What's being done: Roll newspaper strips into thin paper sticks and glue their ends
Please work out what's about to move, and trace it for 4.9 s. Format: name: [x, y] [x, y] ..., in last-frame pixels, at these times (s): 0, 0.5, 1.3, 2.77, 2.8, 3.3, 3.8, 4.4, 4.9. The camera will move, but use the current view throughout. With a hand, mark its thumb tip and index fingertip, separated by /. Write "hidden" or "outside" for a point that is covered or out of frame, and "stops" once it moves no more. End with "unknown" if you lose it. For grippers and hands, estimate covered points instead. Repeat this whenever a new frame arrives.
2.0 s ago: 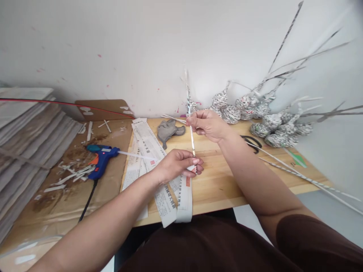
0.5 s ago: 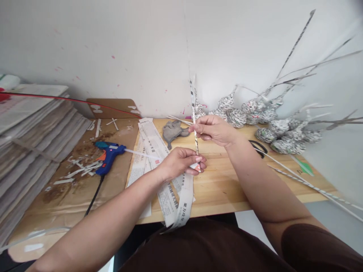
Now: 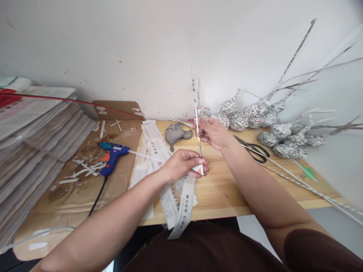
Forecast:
rolled newspaper stick: [197, 123] [190, 111] [196, 115] [186, 99] [187, 100] [187, 103] [188, 100] [196, 106] [203, 96]
left hand: [208, 160]/[209, 164] [204, 154]/[207, 159] [206, 159]/[206, 163] [202, 151]/[202, 154] [203, 151]/[202, 154] [202, 153]/[203, 156] [203, 152]/[203, 155] [205, 158]/[207, 162] [206, 160]/[206, 164]
right hand: [197, 119]/[195, 130] [168, 130]/[171, 133] [198, 121]/[192, 125] unknown

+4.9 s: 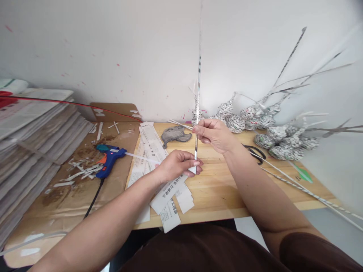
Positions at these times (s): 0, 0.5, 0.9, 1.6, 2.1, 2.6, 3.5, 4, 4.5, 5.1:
rolled newspaper stick: [199, 100] [202, 104] [204, 98] [206, 92] [210, 92] [213, 89] [220, 91] [243, 85] [241, 120] [231, 163]
left hand: [202, 162]/[203, 166] [202, 163]/[203, 167] [203, 164]/[204, 167] [202, 164]/[203, 166] [202, 164]/[204, 165] [201, 163]/[202, 163] [201, 166]/[201, 165] [192, 153]/[190, 151] [169, 128]/[168, 129] [160, 124]/[159, 127]
right hand: [194, 128]/[194, 133] [197, 127]/[193, 132] [199, 126]/[200, 131] [199, 125]/[199, 131] [201, 126]/[203, 130] [200, 128]/[197, 131] [205, 122]/[206, 128] [210, 119]/[213, 120] [210, 121]/[216, 126] [201, 166]/[199, 153]

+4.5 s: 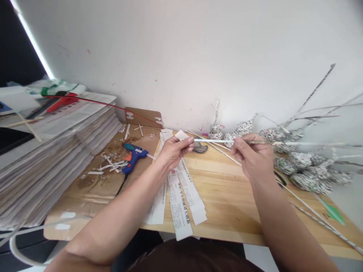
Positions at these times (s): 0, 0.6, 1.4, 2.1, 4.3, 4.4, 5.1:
rolled newspaper stick: [267, 143] [253, 181] [231, 201] [227, 214] [229, 218] [226, 211] [215, 207]
left hand: [194, 139]/[191, 140] [186, 134]/[183, 137] [181, 133]/[184, 134] stops
right hand: [235, 139]/[240, 144] [220, 179]/[220, 167] [217, 182]/[214, 187] [210, 185]/[208, 192] unknown

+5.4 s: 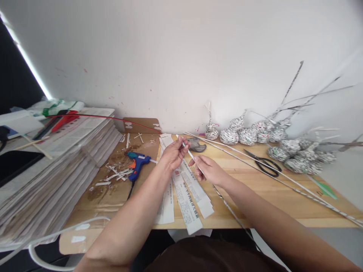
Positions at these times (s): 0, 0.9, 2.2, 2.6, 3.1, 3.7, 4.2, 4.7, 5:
left hand: [181, 137]/[184, 139] [180, 137]/[183, 138] [179, 137]/[183, 139] [180, 137]/[183, 140] [181, 137]/[184, 139] [178, 136]/[182, 138] [174, 134]/[179, 136] [171, 133]/[176, 135] [169, 133]/[175, 134]
right hand: [194, 157]/[192, 166] [192, 155]/[191, 164] [187, 157]/[188, 163] [189, 153]/[187, 164] [190, 150]/[187, 160] [195, 155]/[192, 166] [199, 165]/[197, 176] [204, 170]/[204, 184] [207, 174]/[209, 191]

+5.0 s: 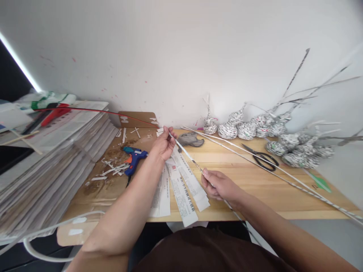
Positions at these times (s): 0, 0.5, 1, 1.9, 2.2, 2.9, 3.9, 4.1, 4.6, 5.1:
right hand: [204, 169]/[205, 185] [188, 160]/[194, 168] [190, 158]/[192, 165] [205, 171]/[205, 182] [202, 172]/[203, 182] [200, 172]/[197, 181] [199, 179]/[200, 157] [202, 173]/[199, 164] [199, 169]/[197, 182] [199, 171]/[198, 182]

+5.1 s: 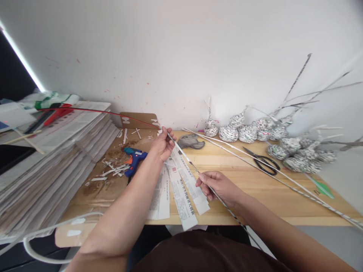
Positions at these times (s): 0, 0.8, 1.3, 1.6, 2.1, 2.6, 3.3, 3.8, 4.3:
rolled newspaper stick: [217, 196] [211, 191] [211, 192] [212, 192] [213, 190] [209, 186] [209, 183] [206, 187] [212, 186]
right hand: [199, 174]/[198, 184] [192, 160]/[191, 172] [186, 159]/[188, 168] [188, 155]/[187, 166] [184, 152]/[185, 162] [184, 149]/[184, 160] [181, 145]/[183, 154] [179, 145]/[180, 152] [184, 148]/[183, 159]

